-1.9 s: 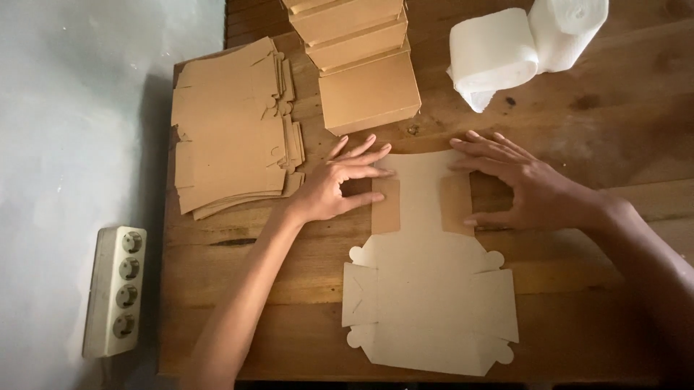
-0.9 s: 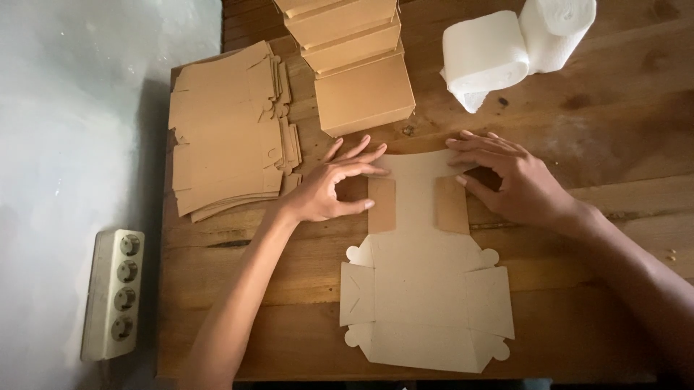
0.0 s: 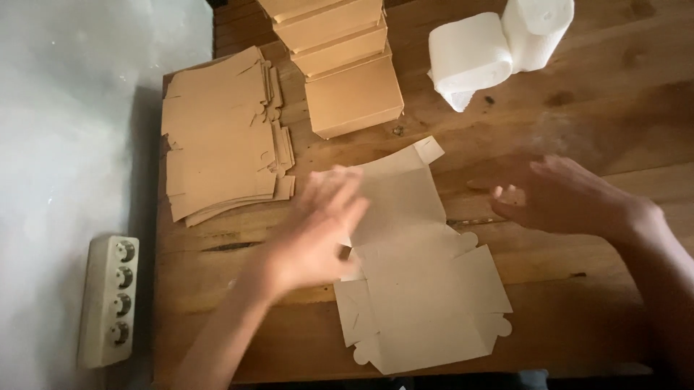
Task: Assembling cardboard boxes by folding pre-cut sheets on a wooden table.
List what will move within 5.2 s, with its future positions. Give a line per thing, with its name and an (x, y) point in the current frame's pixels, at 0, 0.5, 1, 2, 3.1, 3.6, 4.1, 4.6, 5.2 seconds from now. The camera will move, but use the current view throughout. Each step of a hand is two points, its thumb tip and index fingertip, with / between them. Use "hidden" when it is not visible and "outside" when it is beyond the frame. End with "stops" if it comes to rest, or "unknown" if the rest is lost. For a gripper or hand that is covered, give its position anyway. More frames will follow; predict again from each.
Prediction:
left hand: (360, 257)/(359, 221) (428, 296)/(427, 215) (428, 294)/(433, 222) (429, 294)/(445, 226) (425, 291)/(431, 239) (423, 293)/(436, 234) (425, 292)/(435, 236) (426, 292)/(440, 232) (425, 292)/(440, 232)
right hand: (500, 197)/(474, 187) (479, 233)/(481, 232) (478, 233)/(472, 238) (445, 225)/(436, 161) (440, 252)/(434, 164) (441, 222)/(439, 161) (445, 242)/(438, 161) (443, 253)/(437, 162) (447, 225)/(439, 158)

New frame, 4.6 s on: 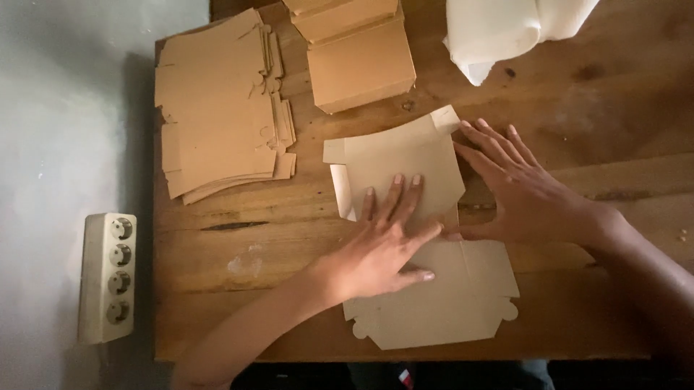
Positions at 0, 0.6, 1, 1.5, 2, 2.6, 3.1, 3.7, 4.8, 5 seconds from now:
pre-cut cardboard box sheet: (413, 232) (414, 233) (414, 233) (414, 234) (414, 233) (414, 233) (415, 230) (415, 239) (429, 226) (428, 224)
left hand: (431, 279)/(450, 217) (430, 278)/(449, 217) (431, 280)/(447, 217) (433, 278)/(444, 220) (434, 279)/(440, 221) (434, 281)/(437, 224) (430, 277)/(438, 222) (373, 290)/(350, 264) (380, 228)/(350, 198) (380, 227)/(351, 198)
right hand: (452, 239)/(450, 141) (457, 210)/(453, 137) (453, 217)/(452, 138) (457, 235)/(454, 139) (455, 225)/(453, 145) (451, 222)/(453, 142) (453, 239)/(454, 143) (449, 217)/(438, 175) (427, 264)/(393, 233) (427, 260)/(393, 231)

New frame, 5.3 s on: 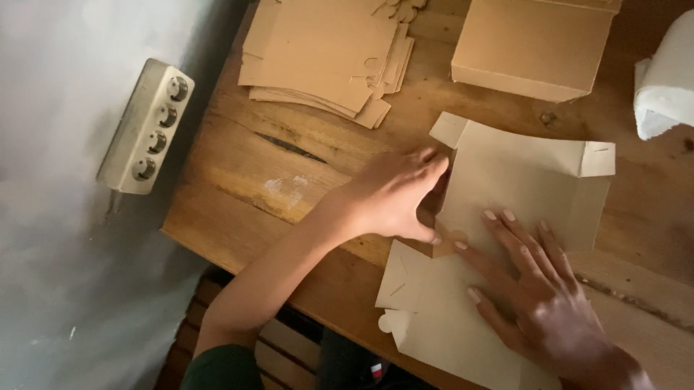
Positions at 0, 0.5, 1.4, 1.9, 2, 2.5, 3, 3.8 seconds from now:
left hand: (437, 248)/(443, 164) (436, 258)/(439, 175) (434, 239)/(425, 188) (432, 261)/(435, 179) (432, 253)/(432, 183) (435, 228)/(424, 186) stops

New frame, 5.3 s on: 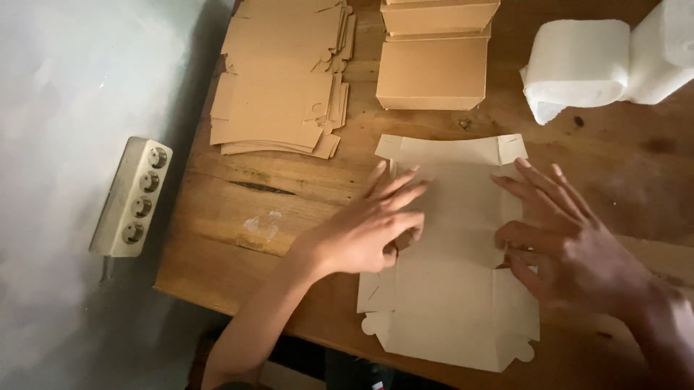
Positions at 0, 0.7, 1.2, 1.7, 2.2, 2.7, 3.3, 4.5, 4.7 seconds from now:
pre-cut cardboard box sheet: (449, 247) (472, 205) (447, 242) (455, 244) (453, 242) (455, 251) (455, 254) (455, 253) (451, 249)
left hand: (390, 250)/(406, 243) (390, 218)/(383, 221) (415, 198)/(381, 175) (475, 301)/(492, 222) (473, 299)/(489, 220) (481, 285)/(478, 251) (475, 270)/(479, 248) (481, 257)/(469, 185) (446, 240)/(458, 189)
right hand: (512, 255)/(504, 254) (546, 225)/(546, 237) (519, 245)/(525, 261) (525, 257)/(536, 282) (515, 259)/(495, 245) (508, 253)/(510, 200) (492, 245)/(505, 180) (493, 242)/(495, 175) (503, 242)/(504, 168)

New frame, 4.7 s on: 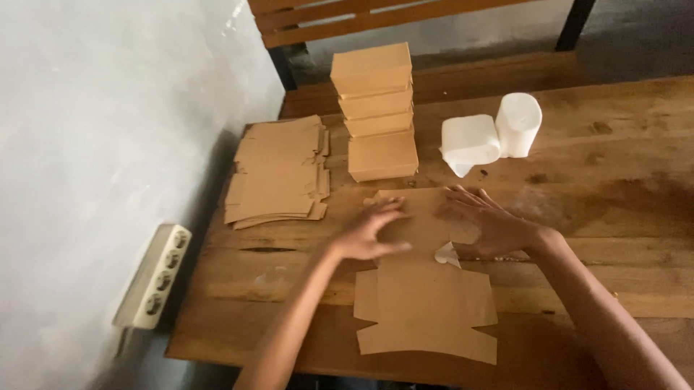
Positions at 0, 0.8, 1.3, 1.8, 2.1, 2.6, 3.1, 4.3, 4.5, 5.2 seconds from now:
left hand: (410, 253)/(412, 219) (355, 244)/(382, 224) (362, 250)/(375, 244) (355, 241)/(360, 246) (360, 248)/(374, 242) (377, 251)/(372, 233) (383, 247)/(374, 229) (381, 254)/(377, 231) (382, 252)/(377, 230) (379, 266)/(377, 232)
right hand: (455, 256)/(442, 205) (453, 251)/(433, 214) (454, 265)/(431, 213) (448, 249)/(418, 211) (430, 264)/(395, 237) (434, 265)/(389, 237) (432, 261)/(394, 251) stops

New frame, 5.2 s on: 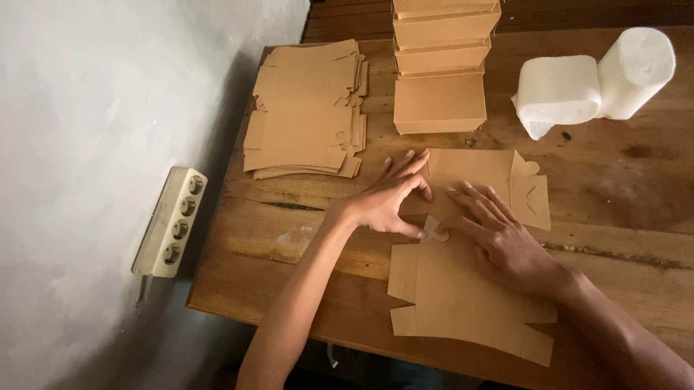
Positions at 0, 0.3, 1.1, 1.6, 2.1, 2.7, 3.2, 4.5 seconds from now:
pre-cut cardboard box sheet: (470, 245) (470, 244) (470, 244) (470, 244) (470, 243) (470, 244) (471, 243) (454, 267)
left hand: (422, 242)/(422, 201) (424, 233)/(424, 200) (427, 234)/(424, 197) (424, 241)/(424, 197) (428, 219)/(426, 194) (424, 240)/(423, 196) (426, 232)/(426, 195) (374, 125)/(387, 133)
right hand: (488, 242)/(447, 227) (488, 243)/(445, 225) (486, 239)/(447, 225) (487, 241)/(446, 225) (486, 238)/(445, 224) (486, 240)/(446, 227) (485, 234)/(446, 212) (419, 246)/(425, 240)

